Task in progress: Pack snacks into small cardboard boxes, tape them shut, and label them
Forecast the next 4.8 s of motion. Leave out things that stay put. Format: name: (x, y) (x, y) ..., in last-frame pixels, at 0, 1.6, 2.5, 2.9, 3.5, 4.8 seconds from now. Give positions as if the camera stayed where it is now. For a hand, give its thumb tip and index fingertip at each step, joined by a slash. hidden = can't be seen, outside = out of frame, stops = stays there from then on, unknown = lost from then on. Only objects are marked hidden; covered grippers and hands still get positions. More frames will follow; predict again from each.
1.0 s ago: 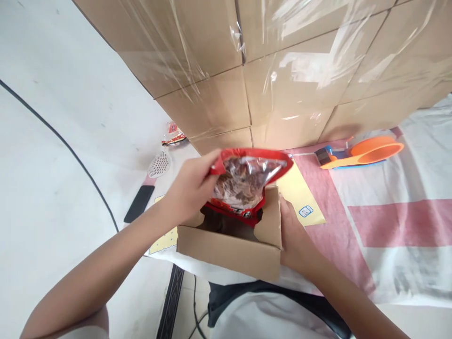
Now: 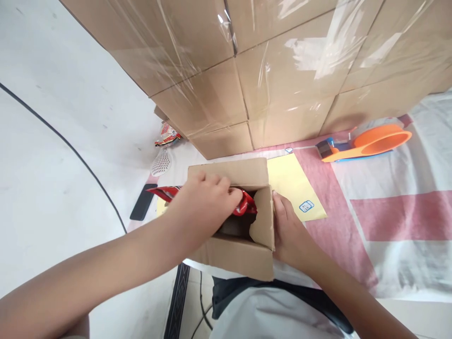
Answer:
red snack bag: (240, 203) (217, 216) stops
small cardboard box: (227, 226) (228, 226) (222, 227) (221, 229) (224, 228) (224, 199)
orange and blue tape dispenser: (366, 144) (366, 144) (366, 144) (366, 144) (366, 144) (356, 142)
left hand: (216, 200)/(226, 201) (182, 215)/(187, 213) (187, 200)/(190, 197) (191, 201)/(187, 189) (166, 229)/(183, 224) (224, 222)/(213, 200)

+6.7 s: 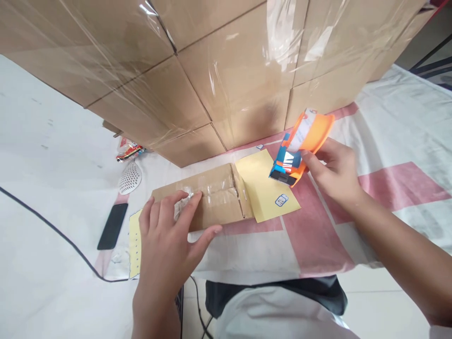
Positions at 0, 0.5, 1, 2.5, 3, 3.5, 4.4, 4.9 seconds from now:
small cardboard box: (200, 200) (201, 200) (193, 208) stops
orange and blue tape dispenser: (300, 146) (311, 150) (320, 149) (337, 144) (354, 140) (374, 135) (308, 140) (308, 140)
strip of clear tape: hidden hidden hidden (318, 187) (316, 188) (329, 203) (302, 226) (194, 235)
left hand: (213, 221)/(200, 194) (219, 205)/(215, 192) (310, 191)/(305, 186) (326, 202)/(320, 209) (324, 196)/(322, 202) (333, 209)/(333, 215) (301, 236)/(305, 237) (207, 250)/(206, 228)
right hand: (301, 151)/(293, 149) (311, 155)/(306, 161) (317, 159)/(320, 172) (346, 112)/(336, 140) unknown

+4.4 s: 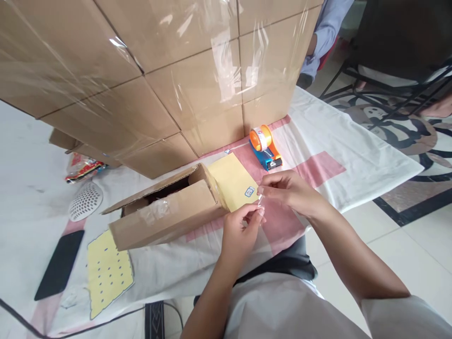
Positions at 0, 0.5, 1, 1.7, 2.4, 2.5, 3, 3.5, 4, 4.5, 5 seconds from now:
small cardboard box: (168, 209) (168, 209) (168, 209) (168, 209) (168, 208) (168, 208) (164, 208) (173, 208) (173, 199) stops
strip of clear tape: (261, 200) (172, 214) (166, 202) (162, 199) (173, 198) (174, 199) (141, 208) (150, 213) (157, 207) (161, 196) (160, 195)
left hand: (262, 209)/(266, 211) (185, 226)/(183, 213) (167, 217)/(136, 203) (171, 208)/(166, 199) (175, 210)/(157, 202) (176, 210)/(159, 205) (141, 223)/(124, 234) (156, 227)/(141, 235) (162, 231)/(152, 232) (173, 221)/(165, 206) (185, 223)/(154, 219)
right hand: (253, 193)/(265, 202) (156, 198)/(174, 211) (150, 182)/(164, 183) (136, 188)/(151, 189) (161, 180)/(171, 179) (162, 181)/(172, 180) (129, 183)/(142, 185) (141, 196)/(154, 197) (158, 180)/(160, 180) (162, 181)/(161, 162) (157, 177)/(167, 175)

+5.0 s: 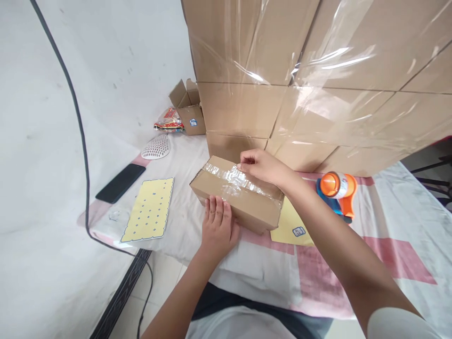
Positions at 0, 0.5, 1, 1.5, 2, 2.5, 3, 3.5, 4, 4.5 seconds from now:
small cardboard box: (237, 193) (237, 180) stops
strip of clear tape: (232, 185) (231, 172) stops
plain yellow sticker sheet: (292, 224) (292, 224) (292, 224) (305, 202) (309, 200) (312, 203) (313, 208) (311, 208) (317, 207) (304, 208)
small blue and white sticker: (299, 231) (299, 231) (299, 231) (299, 228) (301, 227) (309, 235) (309, 236) (307, 236) (303, 241) (305, 239)
left hand: (232, 219)/(227, 203) (244, 255)/(252, 238) (299, 242)/(293, 224) (298, 231)/(298, 226) (298, 229)/(303, 225) (303, 231)/(308, 233) (301, 234)/(313, 238) (303, 234)/(306, 239) (301, 234)/(299, 246) (295, 234)/(296, 242)
right hand: (237, 168)/(247, 171) (302, 196)/(301, 203) (306, 213)/(306, 212) (313, 219)/(320, 214) (309, 225)/(316, 214) (314, 225)/(317, 218) (317, 227)/(322, 219) (317, 228)/(320, 218) (318, 221)/(325, 212) (334, 221)/(334, 228)

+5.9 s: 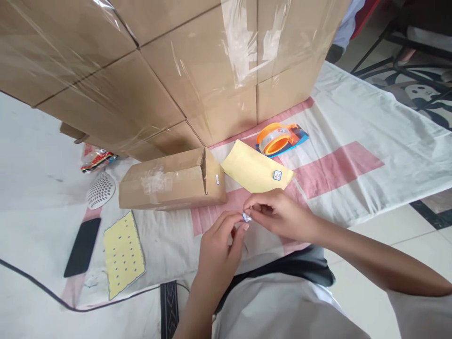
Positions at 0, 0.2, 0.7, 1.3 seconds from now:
small blue and white sticker: (246, 217) (229, 182) (218, 177) (217, 182)
left hand: (243, 225)/(248, 220) (197, 220)/(195, 203) (194, 204)/(166, 178) (192, 201)/(166, 177)
right hand: (247, 212)/(246, 218) (229, 177)/(232, 182) (213, 173)/(220, 178) (221, 185)/(215, 181)

